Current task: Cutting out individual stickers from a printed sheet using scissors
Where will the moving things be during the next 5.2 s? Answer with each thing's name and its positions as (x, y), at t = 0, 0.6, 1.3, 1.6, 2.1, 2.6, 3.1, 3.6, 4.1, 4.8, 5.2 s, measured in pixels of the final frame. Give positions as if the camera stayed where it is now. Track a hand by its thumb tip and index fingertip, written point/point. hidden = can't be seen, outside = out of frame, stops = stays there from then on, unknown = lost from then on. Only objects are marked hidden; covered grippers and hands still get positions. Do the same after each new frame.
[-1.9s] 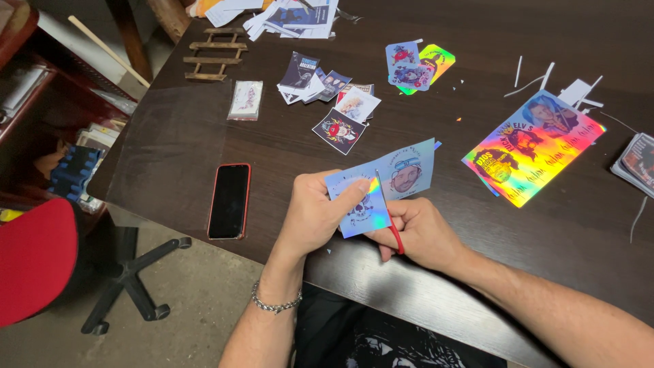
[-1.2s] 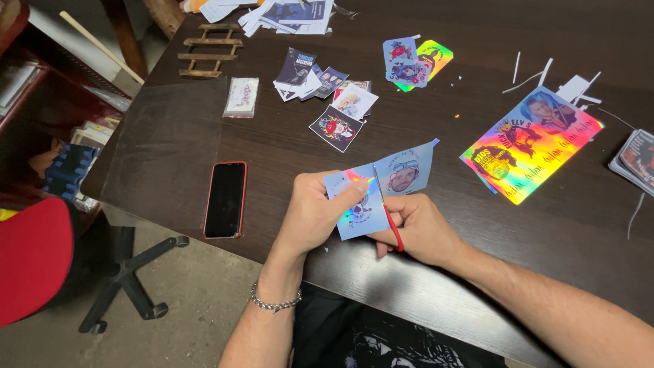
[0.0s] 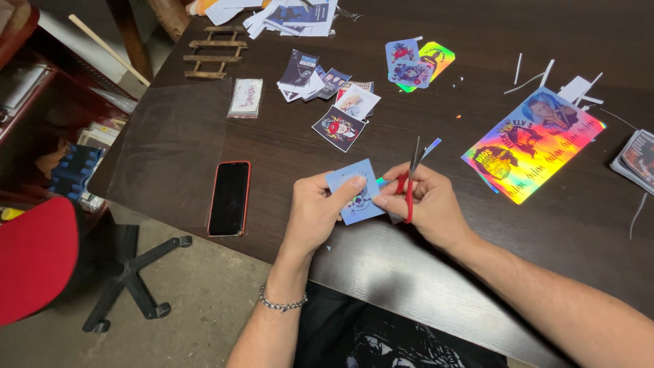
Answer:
red-handled scissors: (411, 181) (415, 178) (411, 178) (397, 189) (378, 212) (382, 211) stops
holographic winged skull sticker: (357, 192) (362, 183) (362, 185) (352, 205) (333, 164) (340, 169) (341, 169) (341, 171) (339, 174) (344, 177) (346, 184)
left hand: (361, 181)/(355, 197) (369, 203)/(368, 209) (279, 181)/(322, 191) (349, 212)/(345, 213) (352, 172)/(354, 173) (363, 173)/(368, 183) (365, 175)/(370, 184) (365, 176)/(370, 187) (354, 173)/(357, 189) (358, 179)/(360, 193) (359, 185)/(357, 203)
right hand: (377, 202)/(385, 178) (380, 195)/(390, 174) (381, 194)/(388, 173) (373, 208)/(378, 185) (357, 232)/(356, 218) (359, 230)/(358, 222) (359, 227)/(360, 223) (361, 228)/(366, 233) (361, 232)/(367, 236) stops

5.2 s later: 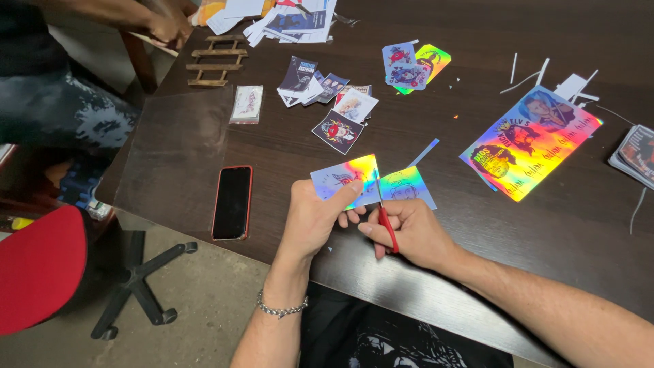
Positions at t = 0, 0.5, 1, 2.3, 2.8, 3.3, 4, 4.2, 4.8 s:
red-handled scissors: (384, 214) (383, 214) (384, 215) (416, 182) (407, 185) (412, 178) (391, 190) (389, 190) (382, 200)
holographic winged skull sticker: (346, 184) (345, 187) (348, 192) (351, 209) (356, 195) (361, 196) (291, 128) (294, 129) (342, 164)
left hand: (359, 185)/(358, 203) (359, 185)/(357, 201) (358, 187)/(356, 201) (361, 207)/(358, 213) (363, 208)/(356, 206) (353, 209)/(350, 216) (305, 142)/(304, 144) (309, 142)/(309, 143) (355, 175)/(357, 176)
right hand: (362, 231)/(369, 238) (360, 231)/(369, 239) (362, 232)/(370, 240) (379, 193)/(383, 184) (374, 205)/(383, 186) (378, 200)/(388, 178) (367, 212)/(370, 202) (368, 210)/(368, 210) (364, 221)/(363, 220)

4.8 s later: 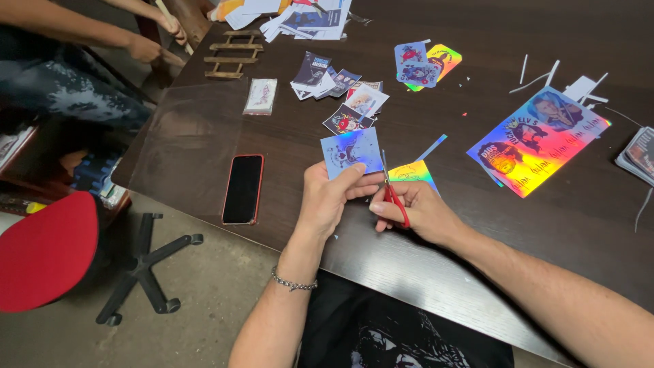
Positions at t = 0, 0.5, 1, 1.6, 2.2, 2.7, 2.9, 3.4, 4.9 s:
holographic winged skull sticker: (353, 153) (355, 158) (354, 160) (354, 161) (352, 167) (355, 170) (355, 171) (357, 177) (359, 187)
left hand: (366, 165)/(367, 166) (368, 168)/(371, 171) (369, 168)/(371, 172) (368, 173)/(370, 174) (369, 164)/(367, 178) (372, 167)/(370, 182) (371, 169)/(369, 184) (370, 174)/(367, 187) (371, 186)/(359, 202)
right hand: (371, 210)/(371, 210) (372, 209)/(373, 213) (370, 209)/(377, 218) (370, 210)/(379, 220) (369, 216)/(377, 224) (370, 215)/(378, 224) (370, 216)/(378, 225) (369, 215)/(379, 225) (377, 198)/(385, 212)

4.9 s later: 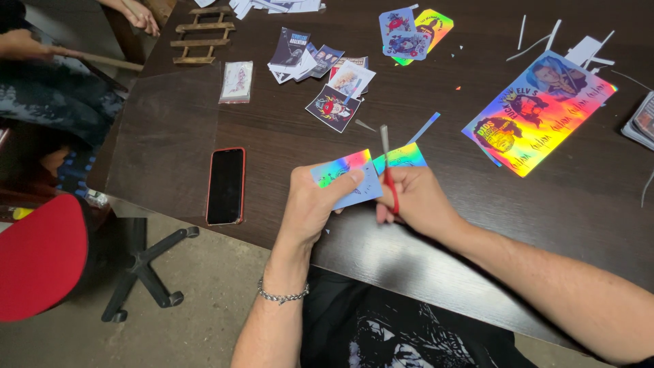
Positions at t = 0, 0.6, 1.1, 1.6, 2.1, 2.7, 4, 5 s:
red-handled scissors: (388, 174) (416, 150) (435, 139) (410, 160) (405, 163) (382, 189) (375, 200) (379, 207)
holographic winged skull sticker: (346, 179) (356, 166) (347, 160) (358, 161) (354, 165) (321, 141) (331, 150) (336, 161)
left hand: (359, 178)/(347, 196) (338, 170)/(345, 190) (337, 183)/(342, 187) (353, 186)/(357, 187) (282, 164)/(330, 165) (337, 155)/(339, 163) (351, 159)/(357, 162) (359, 172)/(362, 182)
right hand: (367, 189)/(376, 203) (381, 169)/(392, 149) (399, 144)/(401, 142) (375, 179)/(387, 159) (374, 182)/(382, 161) (360, 210)/(359, 199) (353, 219)/(357, 214) (354, 223)/(361, 227)

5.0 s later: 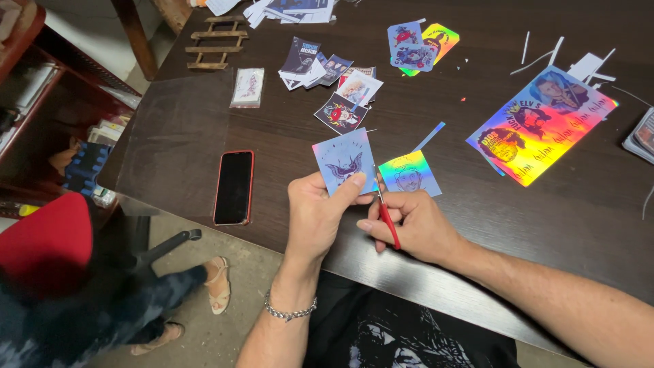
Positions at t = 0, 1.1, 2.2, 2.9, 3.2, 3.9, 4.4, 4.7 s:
holographic winged skull sticker: (345, 165) (343, 177) (352, 187) (355, 193) (353, 194) (353, 196) (356, 200) (356, 202)
left hand: (367, 176)/(371, 186) (354, 174)/(354, 186) (366, 182)/(359, 200) (361, 188)/(360, 204) (357, 184)/(355, 195) (359, 182)/(358, 195) (357, 187)/(357, 195) (357, 188)/(358, 193)

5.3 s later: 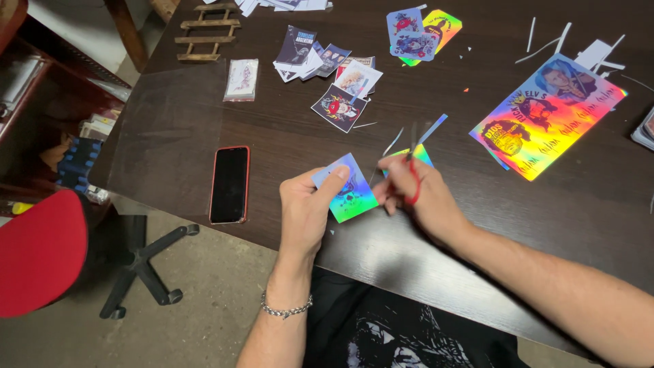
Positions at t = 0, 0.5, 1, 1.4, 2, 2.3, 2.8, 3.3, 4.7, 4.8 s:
red-handled scissors: (412, 166) (410, 168) (401, 178) (377, 201) (377, 201) (382, 195) (405, 177) (398, 171) (418, 163) (413, 167)
holographic winged skull sticker: (345, 188) (351, 174) (344, 188) (331, 196) (336, 199) (337, 201) (359, 208) (334, 178) (362, 197) (364, 200)
left hand: (345, 175)/(349, 185) (268, 158)/(333, 163) (348, 170)/(353, 184) (354, 177)/(353, 179) (361, 184)/(363, 181) (362, 185)/(364, 184) (372, 207)/(362, 207) (361, 174)/(363, 172) (380, 213)/(375, 212) (378, 213)/(375, 209)
right hand: (388, 166)/(378, 172) (376, 190)/(384, 164) (370, 203)/(375, 177) (368, 227)/(365, 210) (363, 229)/(360, 216) (365, 218)/(367, 213) (374, 199)/(378, 168) (374, 197)/(373, 178) (379, 187)/(385, 155) (379, 189)/(384, 159)

